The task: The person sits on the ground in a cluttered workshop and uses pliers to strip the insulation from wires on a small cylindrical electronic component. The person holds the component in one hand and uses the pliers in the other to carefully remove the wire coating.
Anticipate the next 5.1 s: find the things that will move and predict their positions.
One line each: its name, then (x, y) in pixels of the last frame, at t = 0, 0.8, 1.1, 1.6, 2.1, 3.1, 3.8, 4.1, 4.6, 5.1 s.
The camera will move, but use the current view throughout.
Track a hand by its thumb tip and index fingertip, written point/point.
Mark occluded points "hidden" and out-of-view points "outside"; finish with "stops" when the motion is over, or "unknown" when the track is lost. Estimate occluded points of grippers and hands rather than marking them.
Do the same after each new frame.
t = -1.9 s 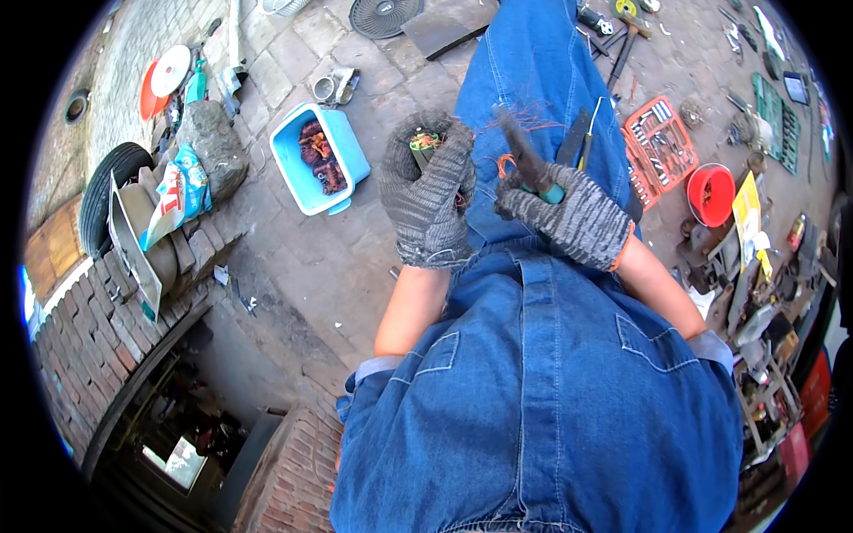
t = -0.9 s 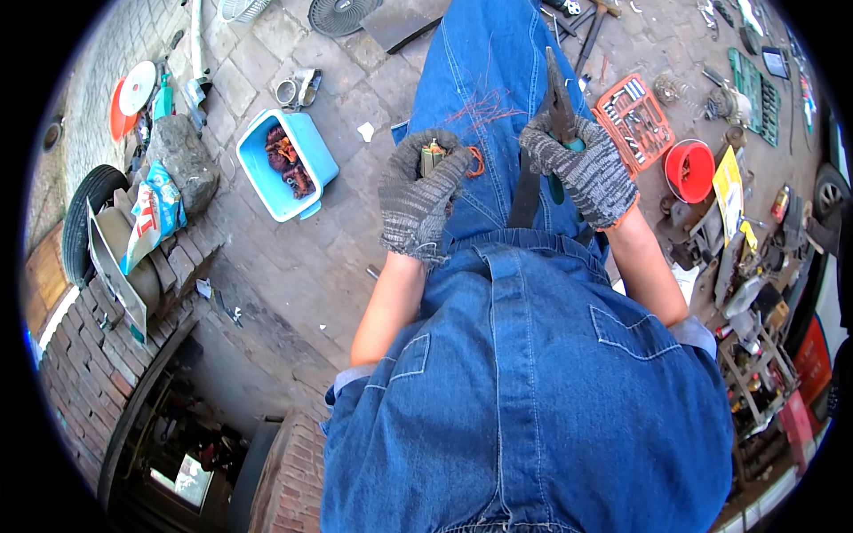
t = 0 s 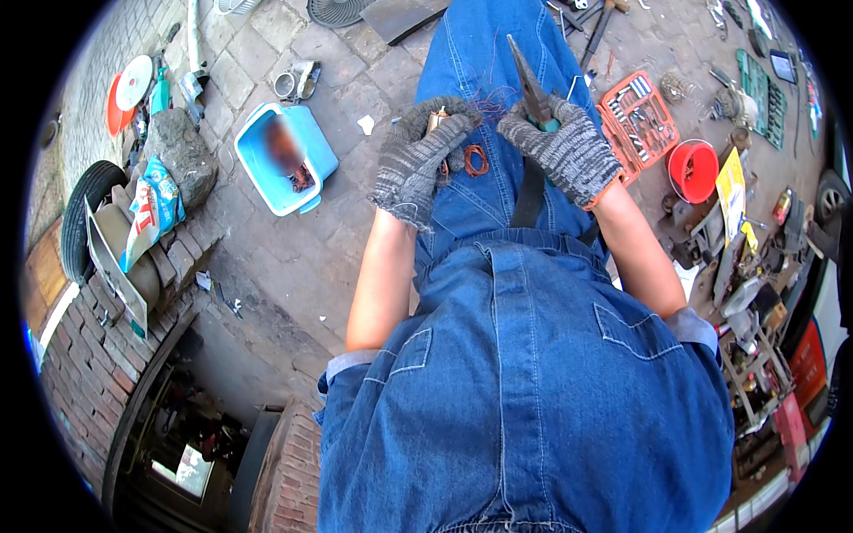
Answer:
small motor armature with copper windings: (439, 133) (434, 142) (437, 137) (435, 135) (421, 146) (433, 152) (433, 159) (432, 162) (416, 152) (434, 127)
long-nose pliers with green handles: (538, 107) (545, 107) (548, 139) (537, 200) (527, 178) (520, 189) (514, 186) (515, 168) (533, 173) (540, 98)
left hand: (466, 120)/(462, 107) (382, 109)/(449, 109) (408, 118)/(441, 99) (404, 123)/(426, 98) (391, 127)/(424, 103) (411, 125)/(453, 111) (418, 125)/(455, 111) (410, 118)/(438, 100) (385, 112)/(423, 84) (415, 118)/(435, 78)
right hand: (504, 132)/(512, 121) (516, 130)/(508, 120) (525, 186)/(509, 160) (521, 265)/(499, 231) (538, 227)/(531, 196) (534, 231)/(534, 198) (502, 202)/(502, 163) (529, 177)/(524, 146) (548, 188)/(540, 155) (467, 148)/(486, 122)

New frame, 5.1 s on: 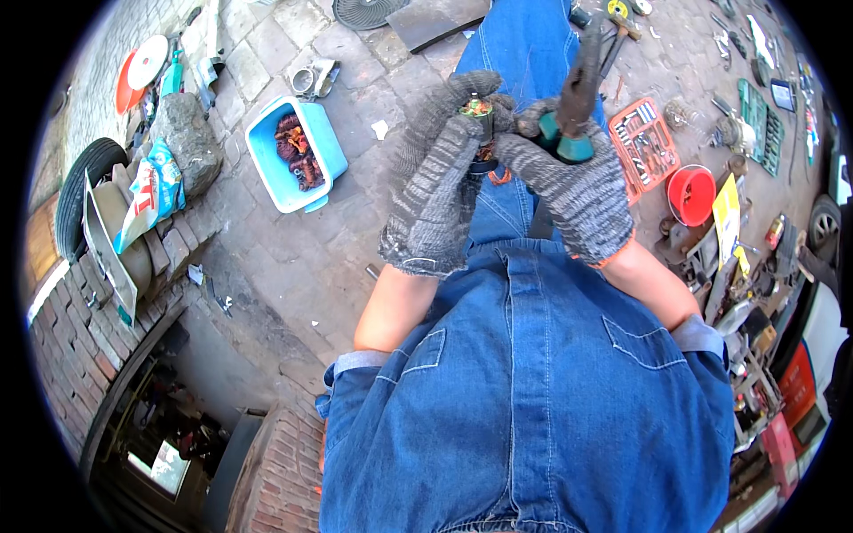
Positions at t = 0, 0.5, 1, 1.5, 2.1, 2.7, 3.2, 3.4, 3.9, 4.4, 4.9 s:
small motor armature with copper windings: (480, 128) (416, 121) (459, 124) (464, 125) (463, 125) (460, 120) (421, 118) (435, 121) (454, 120) (449, 117) (456, 117)
long-nose pliers with green handles: (574, 113) (561, 131) (523, 111) (533, 106) (496, 172) (527, 143) (557, 171) (536, 173) (539, 166) (530, 161) (529, 173)
left hand: (467, 116)/(483, 83) (402, 111)/(413, 67) (462, 127)/(465, 86) (466, 128)/(460, 83) (456, 112)/(454, 85) (461, 123)/(452, 88) (381, 101)/(427, 72) (397, 104)/(442, 76) (434, 109)/(453, 77) (439, 105)/(456, 79) (443, 108)/(459, 77)
right hand: (505, 153)/(522, 130) (512, 180)/(519, 157) (471, 164)/(486, 124) (498, 162)/(492, 148) (507, 174)/(501, 124) (490, 181)/(493, 145) (536, 207)/(532, 175) (528, 209)/(530, 183) (534, 199)/(553, 179) (526, 184)/(550, 166) (522, 188)/(540, 168)

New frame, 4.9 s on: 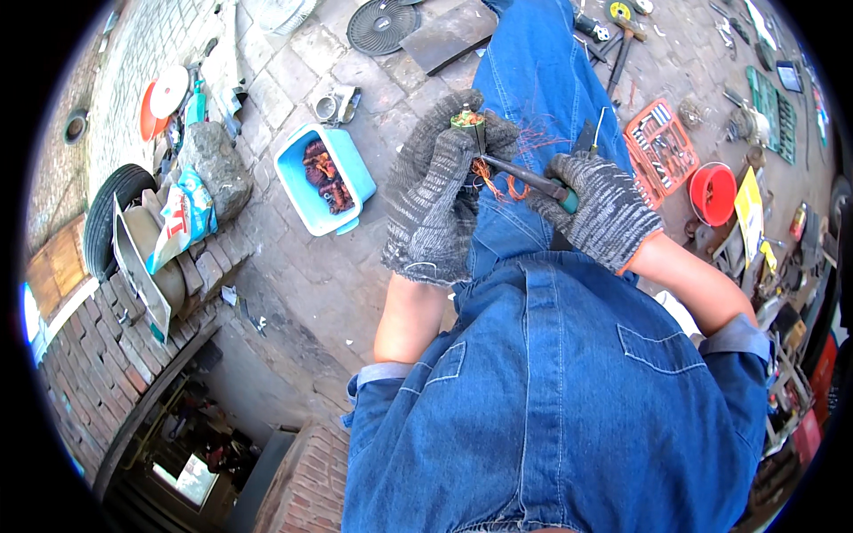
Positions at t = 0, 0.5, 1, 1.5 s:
small motor armature with copper windings: (471, 139) (476, 150) (464, 162) (461, 150)
left hand: (458, 132)/(471, 100) (455, 144)/(471, 113) (437, 125)/(473, 113) (425, 122)/(452, 105)
right hand: (541, 202)/(558, 181) (563, 177)/(562, 151) (551, 183)/(553, 156) (543, 187)/(552, 156)

